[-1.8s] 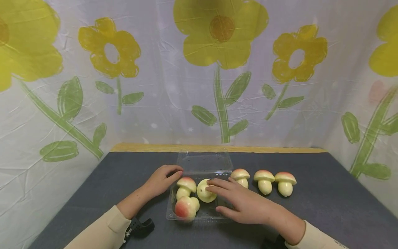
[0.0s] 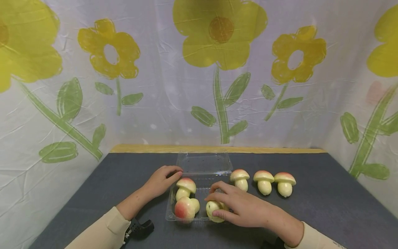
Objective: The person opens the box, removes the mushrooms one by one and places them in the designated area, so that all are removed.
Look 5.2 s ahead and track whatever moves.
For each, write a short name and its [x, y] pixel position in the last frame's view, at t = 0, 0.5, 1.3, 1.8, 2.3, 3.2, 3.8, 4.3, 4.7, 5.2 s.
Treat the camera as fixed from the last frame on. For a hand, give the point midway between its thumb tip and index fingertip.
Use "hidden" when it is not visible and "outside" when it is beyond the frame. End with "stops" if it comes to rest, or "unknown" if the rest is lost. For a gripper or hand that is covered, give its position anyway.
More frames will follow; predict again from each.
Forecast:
cream toy mushroom with red-tipped cap: [216, 210] [220, 208] [223, 202] [224, 205] [227, 207] [225, 198] [228, 196] [234, 195] [244, 195] [252, 200]
right hand: [205, 207] [208, 208] [212, 202] [216, 208] [215, 204] [216, 195] [220, 195] [224, 192] [238, 190] [249, 198]

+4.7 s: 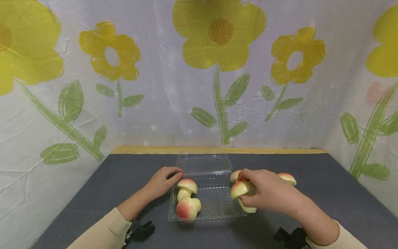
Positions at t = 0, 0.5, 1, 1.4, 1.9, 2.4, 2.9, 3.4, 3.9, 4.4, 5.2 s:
cream toy mushroom with red-tipped cap: [244, 195] [252, 200] [260, 204] [250, 205] [247, 204] stops
cream toy mushroom with red-tipped cap: [188, 209] [188, 209] [188, 209] [188, 209] [188, 209] [188, 209] [188, 209] [188, 209] [188, 209] [188, 209] [200, 207]
right hand: [238, 191] [249, 199] [255, 201] [250, 203] [245, 202] [242, 198] [241, 191] [228, 185] [207, 199] [197, 208] [189, 216]

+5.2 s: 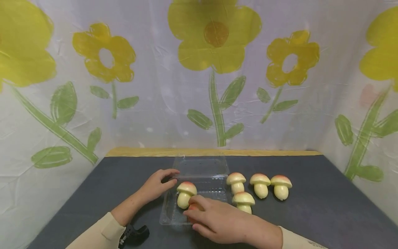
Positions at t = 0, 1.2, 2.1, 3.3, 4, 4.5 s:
cream toy mushroom with red-tipped cap: [195, 211] [214, 212] [216, 211] [209, 208] [213, 207] [219, 200]
right hand: [184, 220] [209, 206] [215, 206] [206, 207] [205, 206] [212, 195]

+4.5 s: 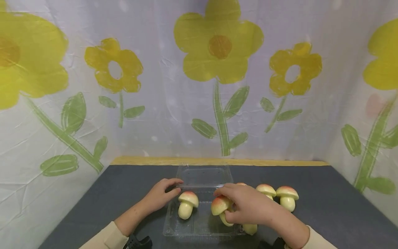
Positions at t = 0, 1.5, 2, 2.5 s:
cream toy mushroom with red-tipped cap: [223, 210] [255, 202] [265, 213] [271, 219]
right hand: [216, 205] [251, 200] [263, 208] [272, 211]

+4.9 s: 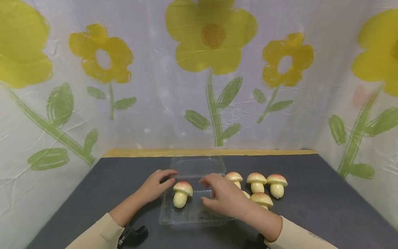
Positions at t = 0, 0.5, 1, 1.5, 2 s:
cream toy mushroom with red-tipped cap: [182, 194] [182, 194] [178, 197] [188, 204] [224, 199]
right hand: [197, 190] [181, 188] [176, 193] [188, 199] [226, 194]

